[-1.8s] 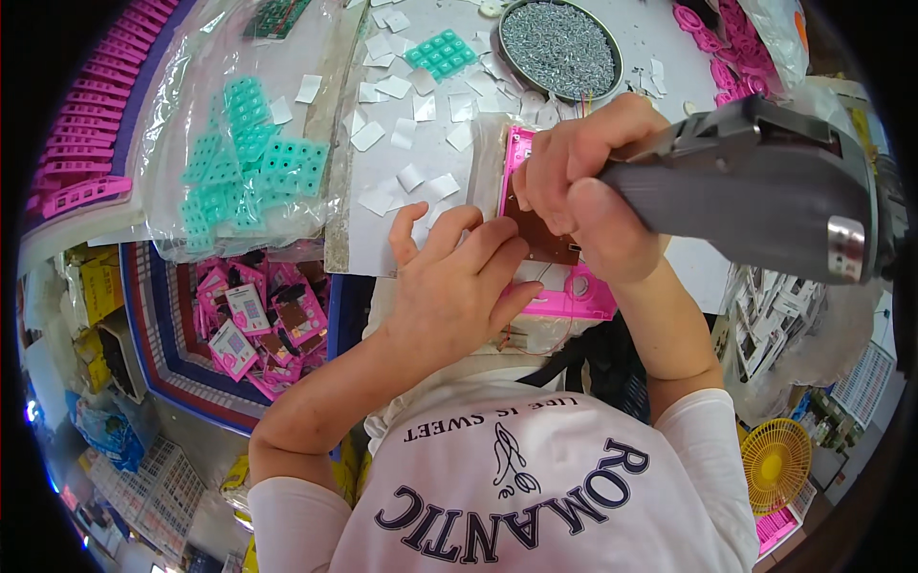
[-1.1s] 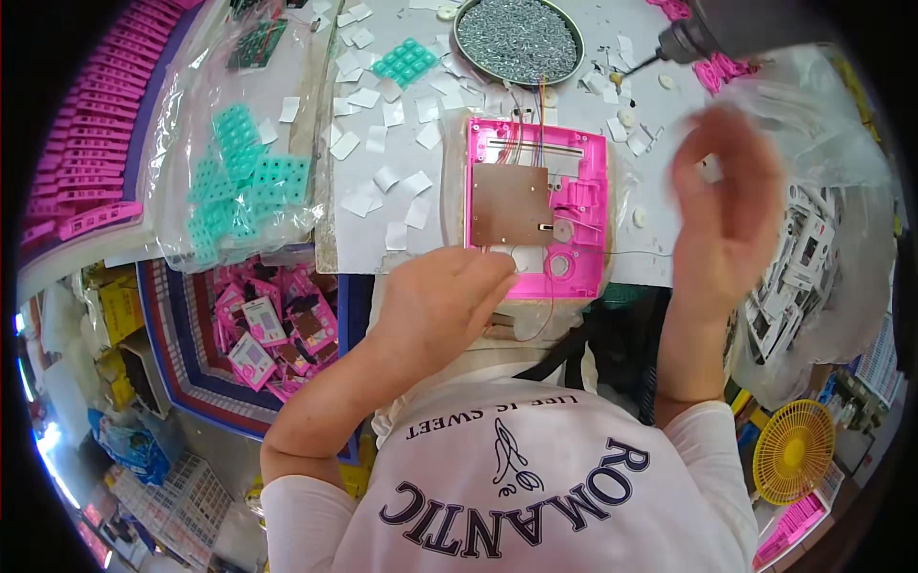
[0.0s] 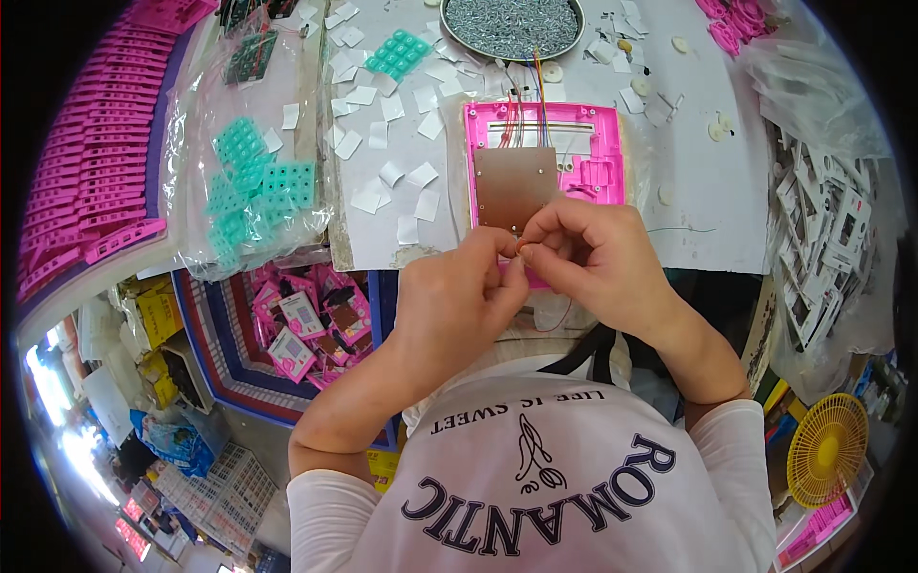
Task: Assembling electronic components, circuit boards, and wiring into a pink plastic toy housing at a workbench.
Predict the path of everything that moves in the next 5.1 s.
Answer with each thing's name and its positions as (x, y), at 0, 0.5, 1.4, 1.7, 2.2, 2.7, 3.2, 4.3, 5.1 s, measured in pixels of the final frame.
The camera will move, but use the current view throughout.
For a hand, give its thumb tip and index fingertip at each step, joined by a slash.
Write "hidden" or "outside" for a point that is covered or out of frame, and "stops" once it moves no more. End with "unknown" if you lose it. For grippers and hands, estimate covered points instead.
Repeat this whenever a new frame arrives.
small orange circuit board with wires: (518, 251) (522, 256) (530, 248) (522, 256) (511, 255) (501, 254) hidden (493, 246) hidden
left hand: (513, 264)/(509, 247) (501, 263)/(498, 259) (522, 250)/(526, 248) (523, 236)/(526, 240) (505, 241)/(509, 231) (491, 248)/(508, 221) (490, 246)/(509, 218) (478, 176)/(478, 200) (537, 258)/(530, 257)
right hand: (530, 256)/(531, 244) (532, 255)/(534, 244) (547, 261)/(547, 242) (543, 272)/(535, 254) (540, 267)/(521, 247) (535, 266)/(514, 246) (536, 270)/(516, 247) (548, 286)/(511, 236) (575, 276)/(549, 237)

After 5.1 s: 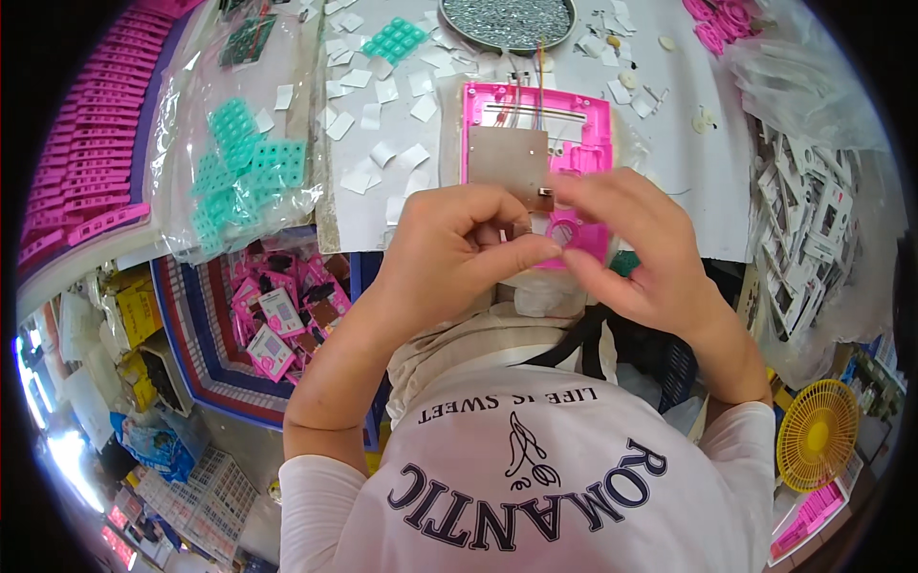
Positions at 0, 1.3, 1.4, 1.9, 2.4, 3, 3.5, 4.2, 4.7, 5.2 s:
bundle of thin coloured wires: (524, 103) (524, 103) (524, 103) (524, 103) (524, 103) (524, 103) (524, 103) (515, 107) (527, 69) (540, 107)
left hand: (529, 237)/(522, 236) (464, 268)/(498, 219) (464, 267)/(497, 221) (470, 267)/(495, 233) (482, 275)/(505, 252) (539, 292)/(569, 271) (545, 287)/(571, 266) (507, 82)/(494, 69) (524, 93)/(523, 76) (503, 83)/(502, 74)
right hand: (568, 254)/(543, 213) (568, 283)/(564, 262) (571, 282)/(571, 265) (580, 273)/(581, 261) (587, 275)/(596, 264) (589, 288)/(587, 262) (619, 321)/(596, 270) (530, 136)/(530, 127) (538, 79)/(536, 60) (568, 126)/(567, 115)

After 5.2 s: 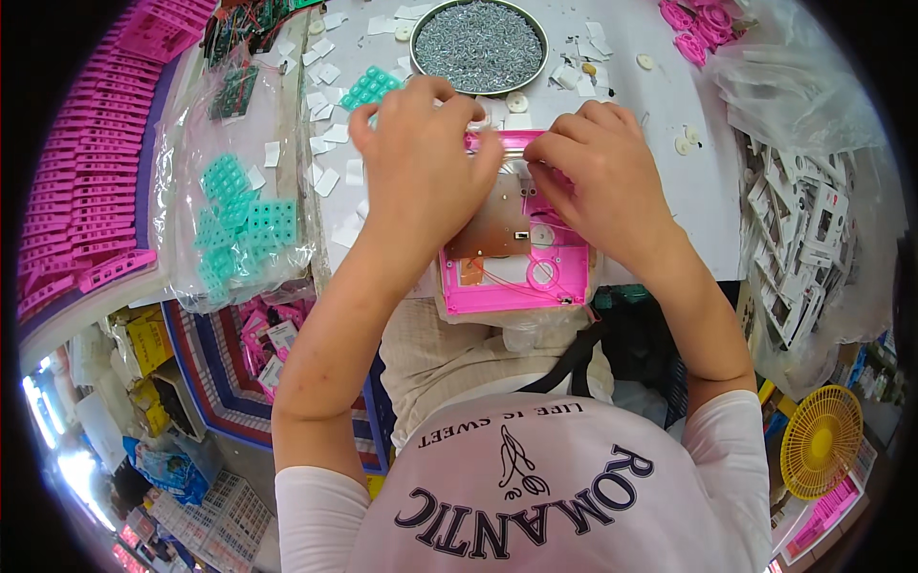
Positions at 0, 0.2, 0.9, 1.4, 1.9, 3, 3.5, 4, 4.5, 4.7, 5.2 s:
bundle of thin coloured wires: (511, 155) (519, 154) (506, 154) (516, 154) (525, 153) hidden (540, 170) (535, 181) (518, 176) (505, 169) (471, 152)
left hand: (476, 130)/(474, 121) (499, 138)/(495, 131) (488, 168)/(480, 156) (504, 156)/(496, 145) (505, 162)/(498, 157) (526, 187)/(528, 177) (524, 176)/(513, 167) (522, 175)/(511, 167) (510, 168)/(510, 161) (508, 168)/(506, 162) (479, 96)/(474, 89)
right hand: (541, 169)/(540, 159) (547, 182)/(545, 173) (553, 169)/(545, 160) (577, 286)/(562, 267) (561, 151)/(557, 140) (561, 224)/(558, 205) (541, 192)/(545, 178) (554, 228)/(540, 197) (546, 229)/(533, 185) stops

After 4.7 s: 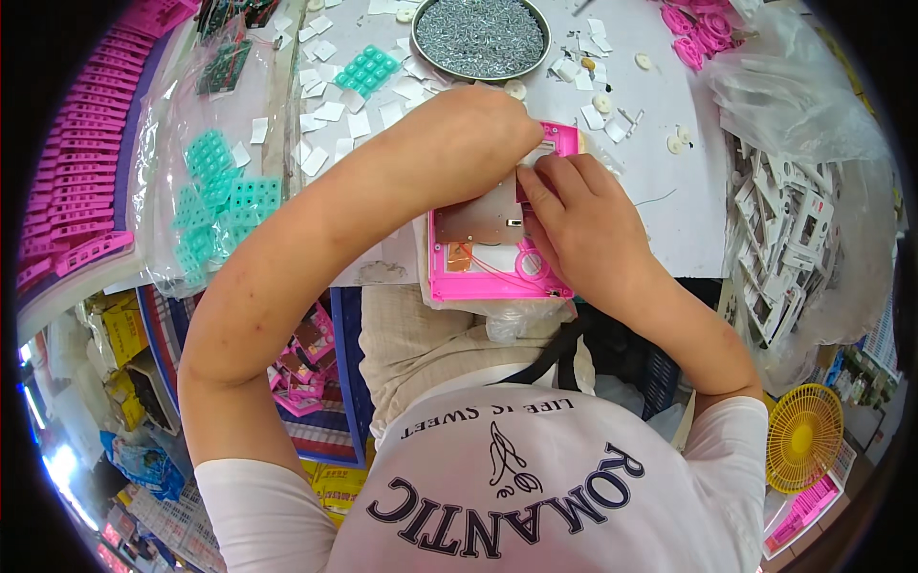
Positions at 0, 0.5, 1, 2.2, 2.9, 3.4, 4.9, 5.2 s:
bundle of thin coloured wires: (501, 155) (467, 135) (494, 125) (484, 168) (478, 154) (476, 152) (456, 160) (498, 158)
black plastic part: hidden hidden hidden outside (511, 220) (508, 194) (499, 201) (494, 206)
left hand: (502, 154)/(500, 148) (480, 79)/(474, 73) (493, 136)/(485, 126) (468, 193)/(469, 187) (453, 162)/(450, 154) (458, 164)/(457, 158) (460, 222)/(484, 192) (476, 191)/(475, 178)
right hand: (542, 216)/(530, 169) (545, 220)/(531, 174) (507, 133)/(515, 129) outside (531, 240)/(520, 176) (522, 229)/(519, 148) (515, 235)/(507, 189) (516, 236)/(507, 191)

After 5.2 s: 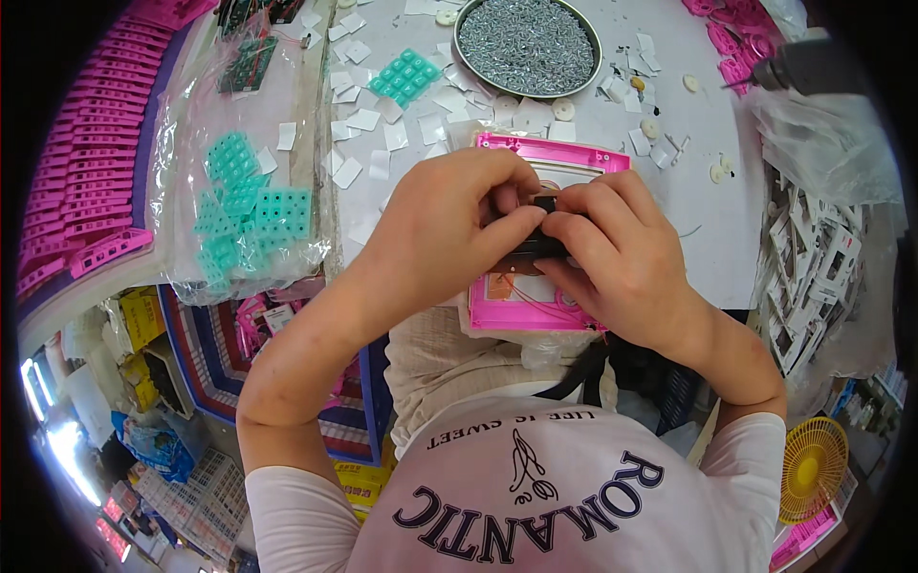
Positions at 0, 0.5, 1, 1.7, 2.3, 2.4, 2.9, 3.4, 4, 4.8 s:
left hand: (521, 220)/(521, 205) (524, 225)/(511, 212) (525, 206)/(507, 202) (514, 210)/(504, 203) (523, 214)/(514, 203) stops
right hand: (558, 267)/(555, 224) (558, 266)/(550, 230) (571, 261)/(564, 210) (564, 260)/(551, 214) (570, 260)/(556, 215) (571, 262)/(557, 217) (572, 269)/(555, 223) (578, 277)/(558, 231) (578, 277)/(555, 226) (585, 260)/(560, 215)

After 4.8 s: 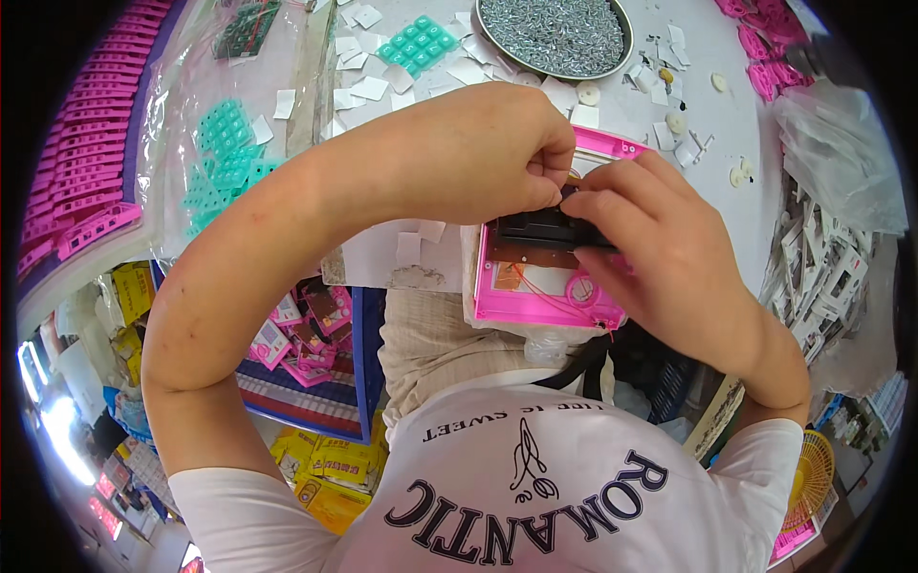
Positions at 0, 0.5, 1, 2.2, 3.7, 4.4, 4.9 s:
black plastic part: (552, 228) (564, 233) (568, 231) (570, 234) (556, 240) (563, 239) (582, 229)
left hand: (541, 194)/(537, 184) (533, 209)/(523, 196) (535, 205)/(534, 196) (557, 204)/(538, 195) stops
right hand: (600, 255)/(580, 206) (595, 259)/(586, 205) (588, 260)/(586, 198) (593, 260)/(592, 202) (610, 278)/(589, 224) (607, 270)/(590, 217) (608, 258)/(605, 197)

